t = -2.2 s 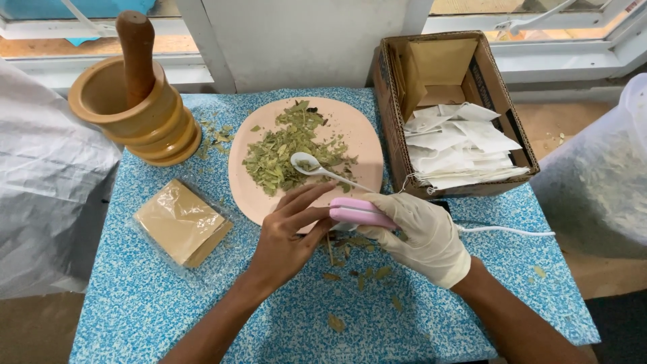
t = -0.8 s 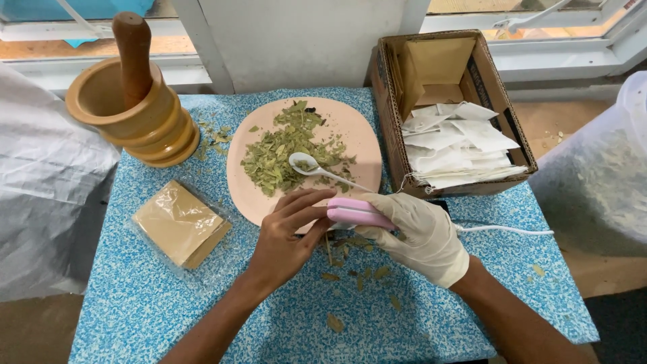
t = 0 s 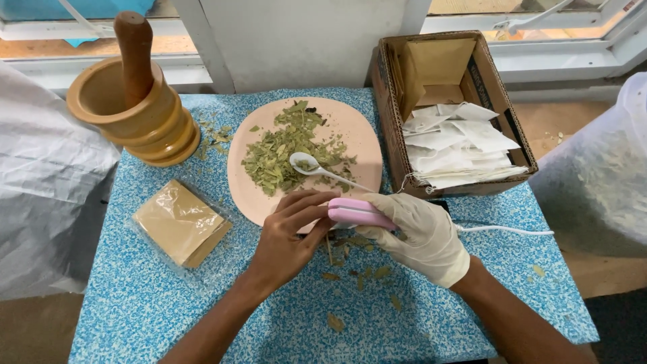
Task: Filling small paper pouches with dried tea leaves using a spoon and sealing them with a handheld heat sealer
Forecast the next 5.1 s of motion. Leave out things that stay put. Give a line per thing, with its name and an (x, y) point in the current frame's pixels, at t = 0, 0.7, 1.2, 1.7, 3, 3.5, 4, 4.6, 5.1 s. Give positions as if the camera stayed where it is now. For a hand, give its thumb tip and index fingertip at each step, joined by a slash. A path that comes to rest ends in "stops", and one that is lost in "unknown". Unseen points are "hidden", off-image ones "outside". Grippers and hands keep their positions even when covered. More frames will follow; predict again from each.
pink handheld heat sealer: (374, 215) (388, 219) (510, 248) (508, 249) (521, 253) stops
small white tea pouch: (342, 226) (348, 210) (344, 211) (342, 210) (335, 212) (330, 223) (329, 217) stops
left hand: (335, 217)/(341, 210) (330, 213)/(339, 208) (330, 216)/(334, 202) (328, 216)/(329, 200) (337, 230)/(331, 208) (335, 234)/(333, 226) (331, 227)/(328, 221) (330, 217)/(328, 220) (329, 218)/(329, 220)
right hand: (355, 225)/(361, 196) (360, 233)/(374, 184) (486, 255)/(485, 202) (470, 263)/(501, 202) (337, 223)/(339, 216) (333, 231)/(335, 226) (334, 224)/(330, 224) (328, 224)/(326, 219) (325, 220)/(327, 206)

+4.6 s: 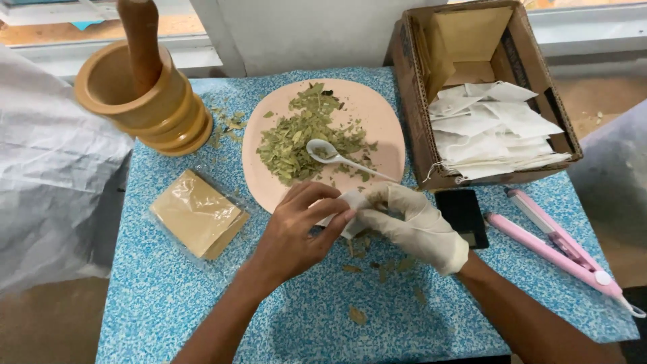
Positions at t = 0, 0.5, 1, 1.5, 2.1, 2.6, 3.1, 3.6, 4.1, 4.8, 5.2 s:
small white tea pouch: (349, 212) (349, 211) (277, 163) (231, 147) (241, 145) (221, 139) (253, 152) (356, 196) (346, 203) stops
brown paper envelope: hidden hidden hidden hidden hidden (236, 240) (358, 167) (364, 247) (358, 235) (353, 242) (350, 248)
left hand: (352, 211)/(350, 213) (351, 212)/(351, 213) (279, 169)/(278, 172) (232, 149)/(235, 154) (243, 149)/(244, 152) (222, 143)/(224, 147) (263, 158)/(263, 160) (358, 217)/(356, 208) (351, 214)/(344, 215) stops
right hand: (349, 217)/(347, 211) (346, 213)/(347, 197) (323, 228)/(317, 217) (231, 232)/(234, 222) (217, 223)/(234, 227) (271, 234)/(238, 236) (397, 163)/(399, 148) (367, 218)/(360, 200) (370, 213)/(367, 200) (365, 224)/(363, 217) (366, 215)/(357, 209)

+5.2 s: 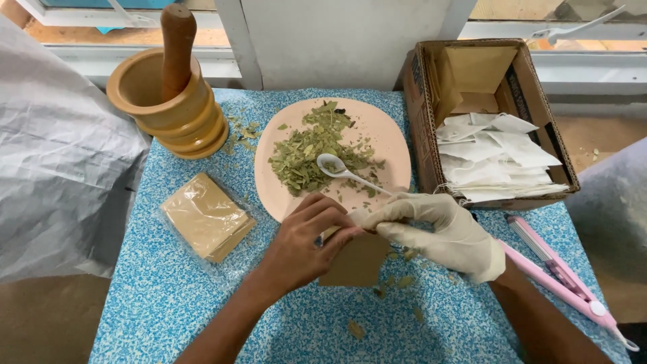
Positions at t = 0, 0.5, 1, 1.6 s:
small white tea pouch: (355, 218) (358, 221) (362, 226) (272, 173)
brown paper envelope: (356, 259) (353, 261) (352, 268) (380, 174)
left hand: (360, 229)/(353, 228) (366, 233)/(357, 234) (368, 238)/(362, 237) (309, 187)/(299, 182)
right hand: (373, 227)/(365, 221) (376, 235)/(364, 228) (369, 232)/(364, 235) (417, 195)/(411, 192)

